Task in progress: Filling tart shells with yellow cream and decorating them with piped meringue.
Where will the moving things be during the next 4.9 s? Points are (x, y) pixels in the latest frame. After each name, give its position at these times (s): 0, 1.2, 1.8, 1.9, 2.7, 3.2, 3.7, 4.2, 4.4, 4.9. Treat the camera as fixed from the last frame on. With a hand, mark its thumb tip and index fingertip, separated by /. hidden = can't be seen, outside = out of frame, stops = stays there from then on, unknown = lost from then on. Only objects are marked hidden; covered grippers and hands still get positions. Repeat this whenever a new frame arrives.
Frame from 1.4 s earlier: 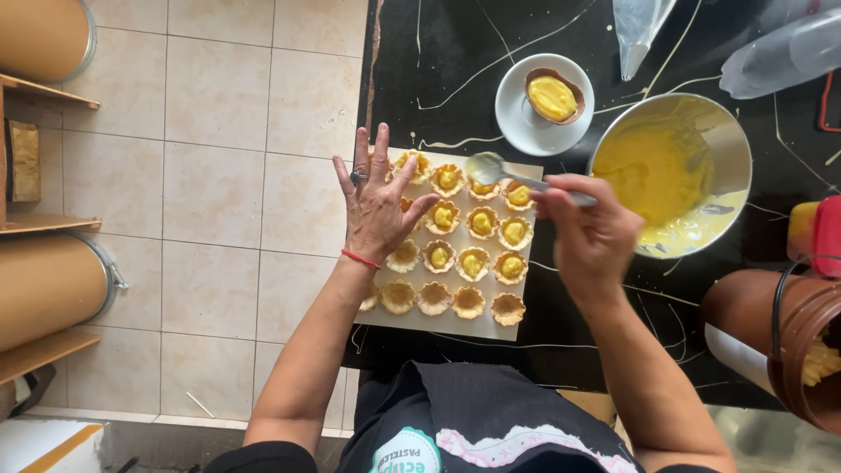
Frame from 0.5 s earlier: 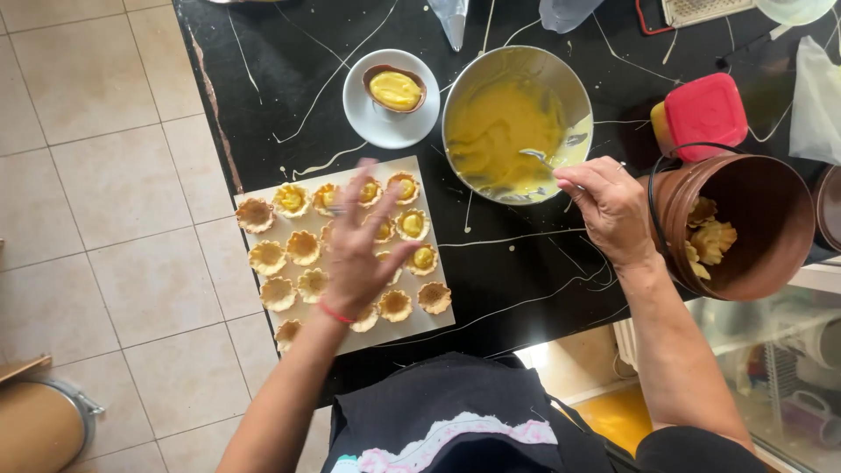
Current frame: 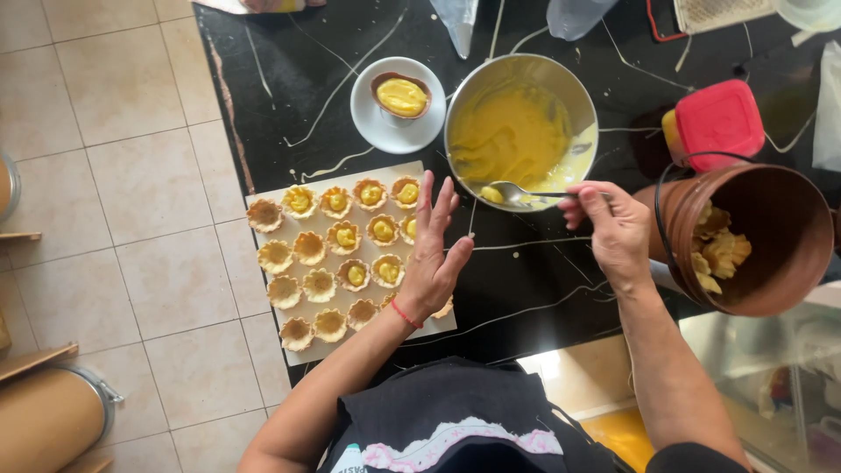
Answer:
metal spoon: (541, 194) (404, 180) (542, 168) (549, 163) (550, 203) (326, 234) (359, 232) (549, 184) (572, 177) (551, 196)
left hand: (470, 242)/(447, 183) (280, 241)/(262, 207) (317, 239)/(293, 197) (387, 244)/(363, 189) (424, 304)/(399, 243) (347, 287)/(311, 246) (326, 275)/(302, 246) (320, 283)/(288, 243) (350, 283)/(322, 234) (421, 283)/(411, 231)
right hand: (580, 189)/(569, 187) (428, 179)/(434, 174) (557, 190)/(550, 182) (563, 194)/(557, 181) (599, 188)/(586, 191) (344, 213)/(341, 217) (388, 210)/(383, 215) (600, 176)/(588, 180) (611, 175)/(602, 175) (599, 185)/(581, 190)

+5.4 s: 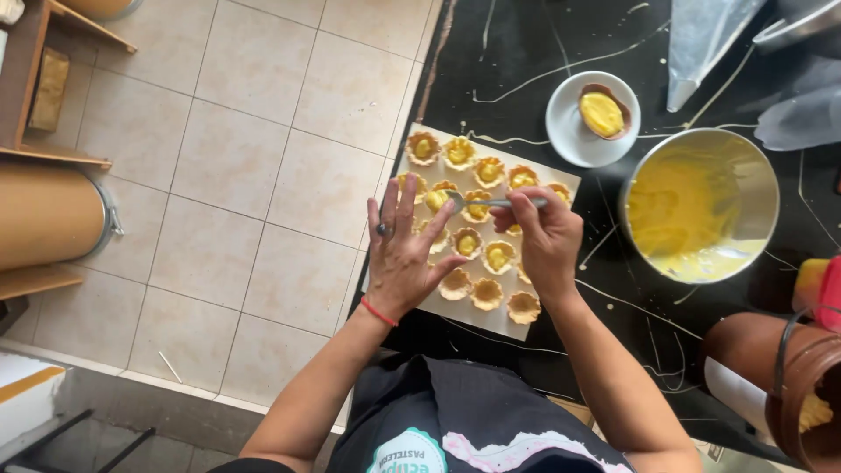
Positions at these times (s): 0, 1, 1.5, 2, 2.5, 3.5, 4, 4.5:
metal spoon: (489, 202) (666, 223) (731, 247) (728, 271) (647, 281) (559, 265) (692, 251) (684, 266)
left hand: (470, 264)/(452, 204) (410, 218)/(415, 186) (406, 219)/(409, 171) (407, 217)/(405, 173) (494, 311)/(492, 247) (469, 288)/(451, 238) (512, 321)/(507, 256) (496, 305)/(484, 239)
right hand: (517, 197)/(510, 197) (738, 255)/(724, 246) (739, 267)/(730, 266) (760, 281)/(747, 279) (720, 288)/(699, 288) (613, 273)/(596, 269) (707, 265)/(701, 261) (738, 288)/(721, 281)

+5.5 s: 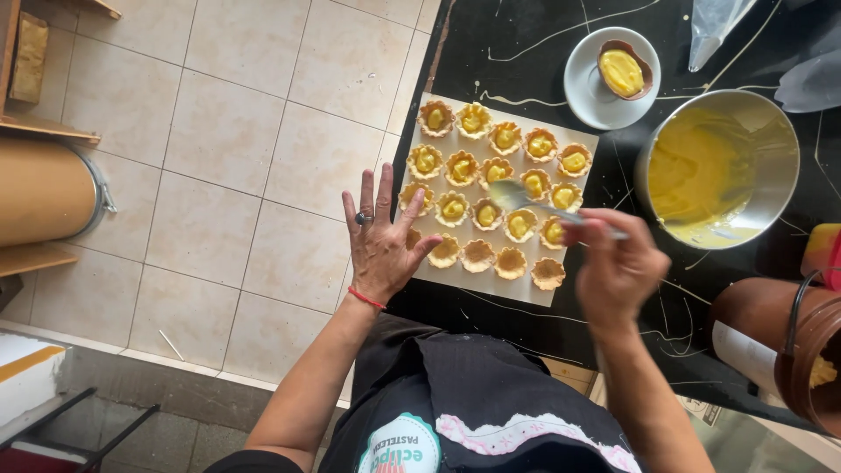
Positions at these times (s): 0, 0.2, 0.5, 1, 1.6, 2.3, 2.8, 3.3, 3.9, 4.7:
metal spoon: (552, 210) (708, 206) (710, 213) (722, 246) (621, 303) (731, 227) (712, 217) (653, 266) (599, 293) (719, 243)
left hand: (446, 240)/(423, 191) (443, 244)/(422, 191) (498, 277)/(482, 207) (541, 307)/(529, 235) (581, 336)/(573, 278) (580, 336)/(575, 277) (571, 338)/(572, 274) (548, 334)/(541, 267) (541, 313)/(526, 262) (544, 326)/(535, 266)
right hand: (592, 217)/(582, 212) (755, 227)/(739, 221) (718, 226)/(711, 219) (779, 271)/(758, 264) (645, 308)/(636, 304) (744, 241)/(731, 234) (736, 228)/(721, 221) (722, 273)/(704, 267) (635, 296)/(622, 295) (755, 260)/(736, 251)

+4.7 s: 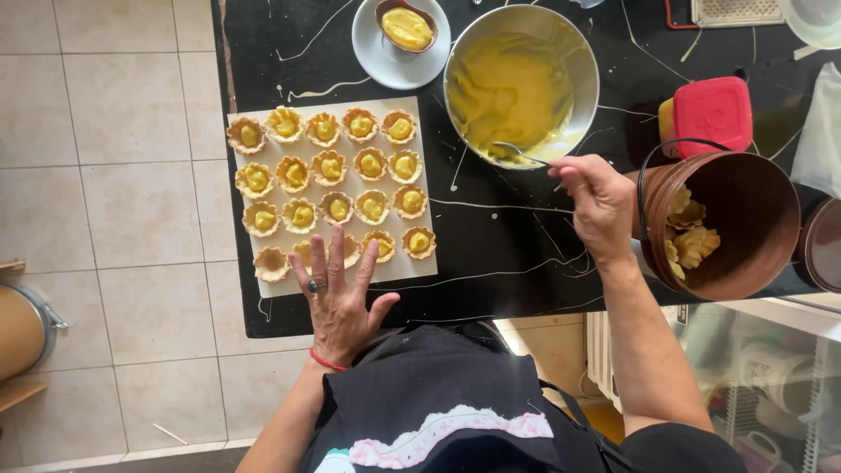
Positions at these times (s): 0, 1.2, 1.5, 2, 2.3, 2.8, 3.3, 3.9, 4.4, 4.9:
metal spoon: (532, 158) (400, 237) (556, 146) (541, 140) (555, 144) (373, 232) (321, 252) (520, 119) (529, 155) (330, 241)
left hand: (401, 297)/(376, 242) (369, 286)/(339, 248) (360, 283)/(334, 244) (370, 293)/(352, 244) (368, 288)/(343, 237) (341, 314)/(311, 260) (326, 293)/(297, 256) (333, 307)/(313, 254) (327, 297)/(305, 244) (297, 325)/(267, 270)
right hand: (564, 162)/(551, 160) (422, 237)/(418, 231) (599, 161)/(599, 156) (553, 155)/(549, 148) (588, 130)/(576, 136) (398, 204)/(393, 212) (319, 246)/(321, 246) (539, 129)/(532, 135) (577, 150)/(559, 152) (356, 223)/(352, 226)

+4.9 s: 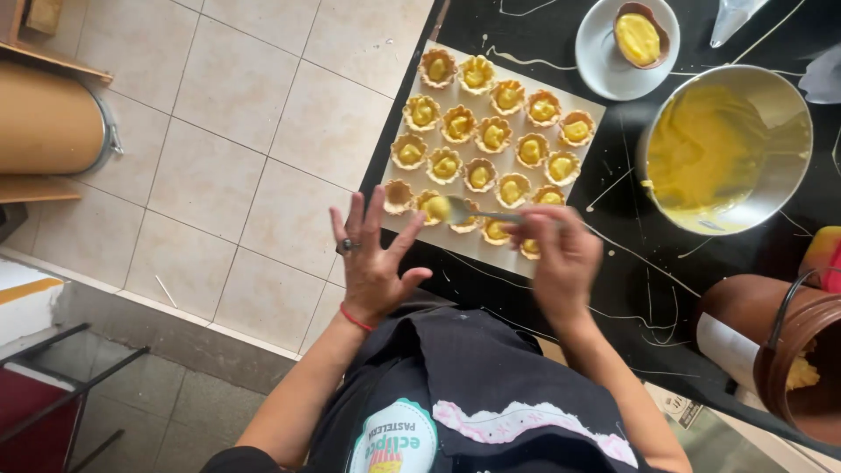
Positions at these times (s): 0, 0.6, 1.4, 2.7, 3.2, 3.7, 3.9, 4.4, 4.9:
metal spoon: (490, 214) (433, 217) (454, 201) (744, 246) hidden hidden hidden hidden hidden
steel bowl of yellow cream: (727, 150) (727, 150) (727, 150) (735, 165) (797, 204) stops
clear plastic piping bag: (735, 18) (735, 18) (735, 18) (735, 18) (735, 18) outside outside (49, 114) outside
left hand: (433, 275)/(423, 212) (398, 229)/(394, 192) (399, 233)/(364, 175) unknown
right hand: (542, 213)/(530, 212) (443, 220)/(442, 216) (485, 208)/(478, 206) (662, 143)/(668, 123) (716, 66)/(737, 68) outside outside (260, 234)/(227, 223) (195, 257)/(164, 246)

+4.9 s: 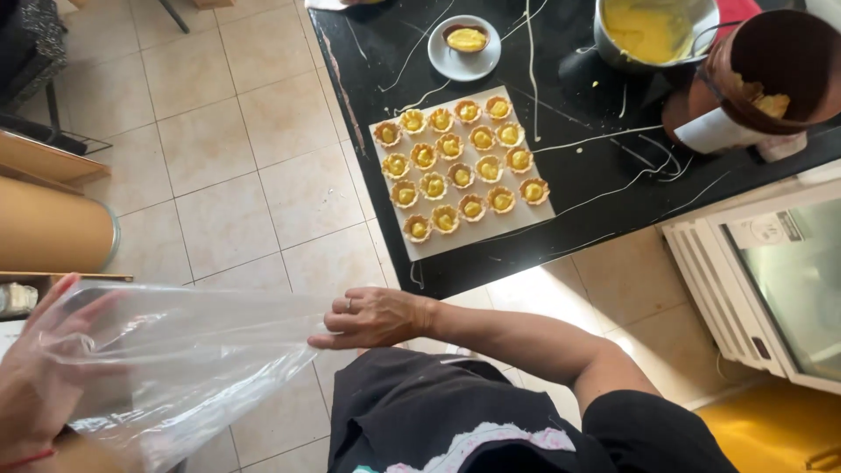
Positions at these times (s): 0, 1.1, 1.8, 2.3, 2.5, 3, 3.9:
clear plastic piping bag: (177, 361) (164, 82) outside outside outside outside outside
left hand: (91, 351)/(74, 276) (154, 96)/(175, 102) outside outside outside outside outside
right hand: (333, 336)/(310, 340) (195, 93)/(212, 102) outside outside outside outside outside

